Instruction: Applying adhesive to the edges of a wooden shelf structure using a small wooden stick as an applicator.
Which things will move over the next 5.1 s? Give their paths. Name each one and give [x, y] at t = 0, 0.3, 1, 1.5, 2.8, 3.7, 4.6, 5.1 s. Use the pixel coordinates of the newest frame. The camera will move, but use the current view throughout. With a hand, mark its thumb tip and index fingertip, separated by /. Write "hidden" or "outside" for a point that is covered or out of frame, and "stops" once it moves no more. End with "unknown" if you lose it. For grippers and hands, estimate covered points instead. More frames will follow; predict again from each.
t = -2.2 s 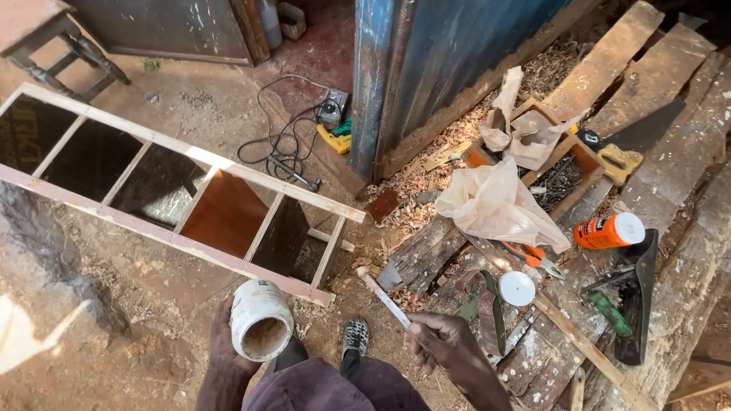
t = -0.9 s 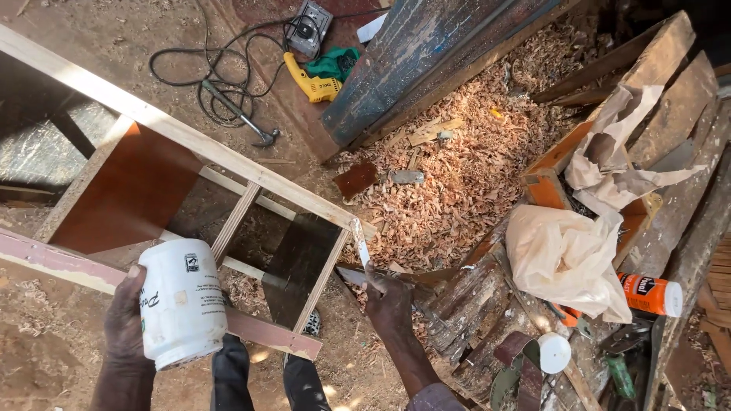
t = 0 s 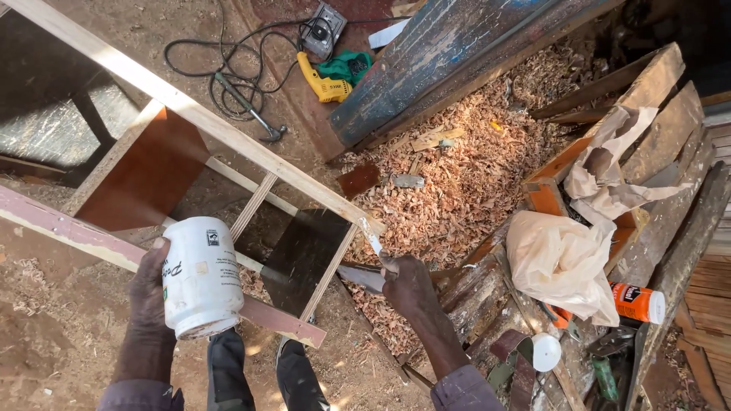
white plastic glue jar: [201, 276] [198, 276] [201, 275] [206, 273] [205, 275] [216, 275] stops
small flat applicator stick: [375, 243] [377, 243] [371, 236] [378, 229] [394, 234] [310, 180] [307, 183] [303, 186]
left hand: [169, 247]/[170, 258] [164, 247]/[171, 253] [168, 246]/[176, 252] [173, 246]/[188, 242] [180, 239]/[195, 232] [182, 250]/[206, 245] [187, 243]/[206, 238] [184, 242]/[205, 238]
right hand: [388, 278]/[383, 255] [389, 275]/[387, 252] [386, 274]/[381, 251] [393, 262]/[382, 248] [423, 255]/[408, 250] [328, 205]/[319, 191] [326, 207]/[319, 197] [321, 212]/[314, 199]

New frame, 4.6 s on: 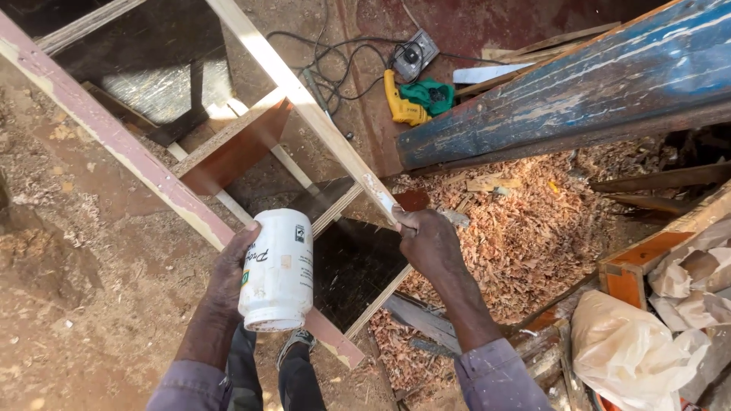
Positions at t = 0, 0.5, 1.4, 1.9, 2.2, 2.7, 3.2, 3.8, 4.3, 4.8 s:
white plastic glue jar: [278, 269] [277, 269] [280, 268] [280, 270] [284, 270] [251, 256] [178, 168] [182, 177] [185, 176] [190, 175]
small flat applicator stick: [386, 202] [383, 205] [393, 195] [398, 193] [402, 197] [355, 168] [317, 115] [315, 122] [327, 131] [318, 119]
left hand: [260, 230]/[276, 229] [260, 229]/[277, 230] [264, 229]/[278, 231] [263, 231]/[279, 236] [266, 232]/[282, 238] [221, 257]/[232, 218] [155, 121]/[181, 134] [154, 129]/[176, 138] stops
right hand: [398, 231]/[393, 219] [394, 235]/[388, 220] [412, 221]/[405, 209] [423, 216]/[411, 210] [427, 219]/[412, 219] [362, 182]/[366, 174] [335, 142]/[335, 135] [330, 149]/[327, 135] [338, 155]/[336, 138] [333, 139]/[329, 127]

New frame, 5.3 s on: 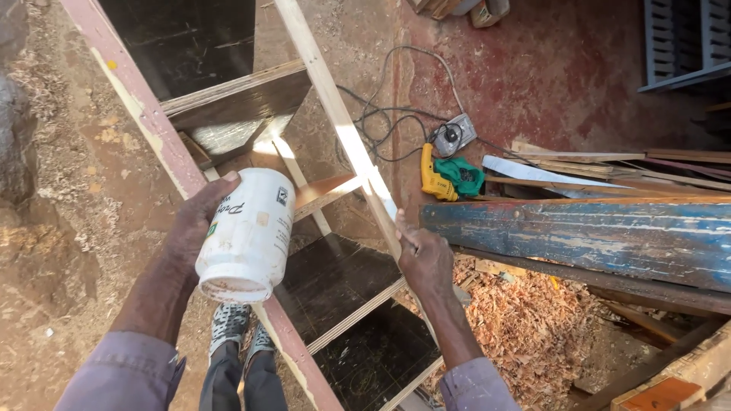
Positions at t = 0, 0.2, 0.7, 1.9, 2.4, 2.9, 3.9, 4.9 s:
white plastic glue jar: [247, 234] [249, 233] [253, 233] [252, 233] [251, 232] [252, 232] outside outside
small flat applicator stick: [386, 200] [392, 210] [393, 210] [406, 190] [397, 197] [392, 240] [326, 362] [330, 373]
left hand: [234, 186]/[250, 196] [237, 188]/[251, 199] [238, 180]/[253, 190] [244, 175]/[263, 187] [245, 178]/[264, 189] [244, 173]/[265, 183] outside outside
right hand: [398, 236]/[394, 218] [410, 241]/[405, 223] [414, 237]/[399, 233] [439, 207]/[424, 206] [423, 214]/[412, 215] [416, 271]/[408, 254] [346, 405]/[339, 378] outside/[349, 388]

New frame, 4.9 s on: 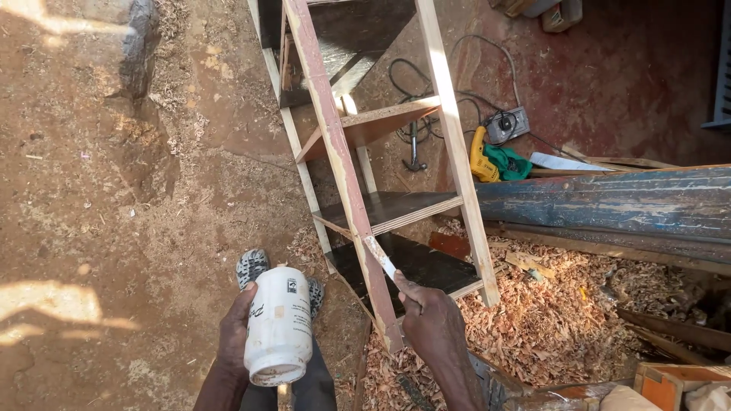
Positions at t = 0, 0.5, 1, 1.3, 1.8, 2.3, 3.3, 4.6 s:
white plastic glue jar: [279, 324] [278, 327] [289, 326] [307, 321] [304, 320] [305, 305] [296, 314] [313, 293]
small flat applicator stick: [383, 259] [378, 262] [377, 263] [382, 264] [383, 270] [385, 280] [296, 326] [381, 264]
left hand: [254, 287]/[275, 283] [253, 292]/[273, 287] [268, 289]/[277, 288] [288, 283]/[298, 279] [285, 284]/[294, 282] [281, 274]/[305, 271] [284, 282]/[299, 290] [292, 259]/[307, 257]
right hand: [408, 299]/[397, 276] [403, 300]/[393, 277] [388, 305]/[389, 287] [409, 311]/[398, 281] [411, 312]/[395, 284] [414, 318]/[402, 293] [312, 353]/[314, 356] [394, 307]/[396, 289]

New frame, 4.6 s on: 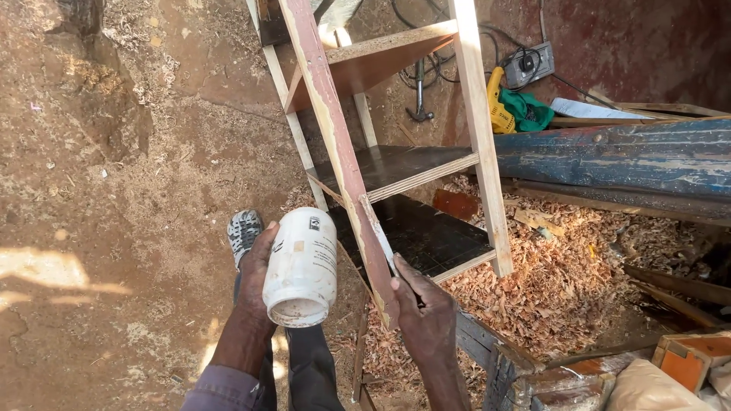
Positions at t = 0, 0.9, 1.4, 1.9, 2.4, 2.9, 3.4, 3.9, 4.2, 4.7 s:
white plastic glue jar: [302, 266] [316, 260] [320, 258] [322, 258] [319, 259] [241, 236] [164, 151] [193, 157] [198, 156] [204, 156]
small flat applicator stick: [379, 233] [391, 236] [391, 235] [399, 227] [399, 227] [345, 145] [332, 125] [333, 139] [346, 109] [342, 113]
left hand: [275, 228]/[294, 225] [276, 225]/[341, 222] [284, 222]/[321, 213] [282, 221]/[323, 211] [281, 219]/[328, 216] [186, 188]/[254, 186] [120, 81]/[198, 112] [158, 93]/[208, 118] [156, 90]/[223, 114] [161, 93]/[229, 119]
right hand: [394, 282]/[396, 260] [407, 287]/[409, 269] [426, 284]/[413, 266] [434, 268]/[425, 255] [428, 273]/[424, 246] [361, 178]/[359, 162] [329, 152]/[342, 143] [328, 186]/[340, 161] [365, 168]/[367, 141] [375, 159]/[365, 139]

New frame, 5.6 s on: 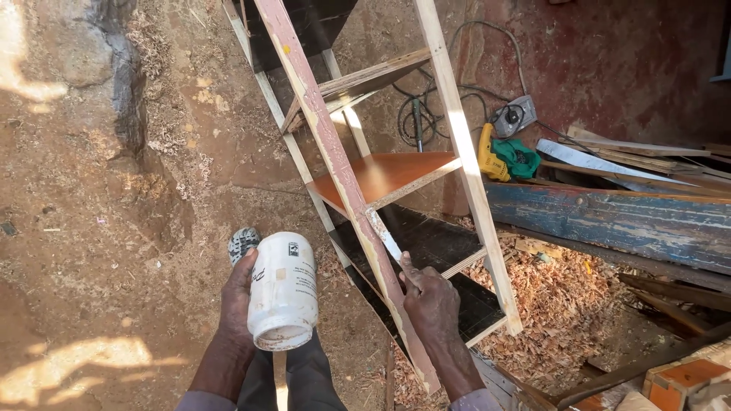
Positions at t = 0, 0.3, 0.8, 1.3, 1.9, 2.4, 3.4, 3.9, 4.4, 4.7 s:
white plastic glue jar: [283, 290] [279, 289] [281, 285] [279, 290] [251, 249] [238, 218] [183, 115] outside outside outside
small flat applicator stick: [387, 239] [382, 234] [389, 226] [394, 226] [365, 305] [251, 251] [280, 160] [321, 126] [326, 138] [335, 129]
left hand: [255, 252]/[280, 249] [250, 253]/[286, 249] [253, 248]/[286, 245] [245, 252]/[290, 251] [206, 213]/[254, 209] [196, 175]/[242, 177] [147, 60]/[199, 83] outside outside outside
right hand: [408, 280]/[404, 256] [409, 276]/[403, 256] [423, 259]/[408, 243] [435, 255]/[414, 237] [425, 337]/[405, 351] [290, 266]/[283, 311] [325, 183]/[313, 194] [341, 168]/[342, 156] [365, 189]/[347, 190] [370, 175]/[357, 159]

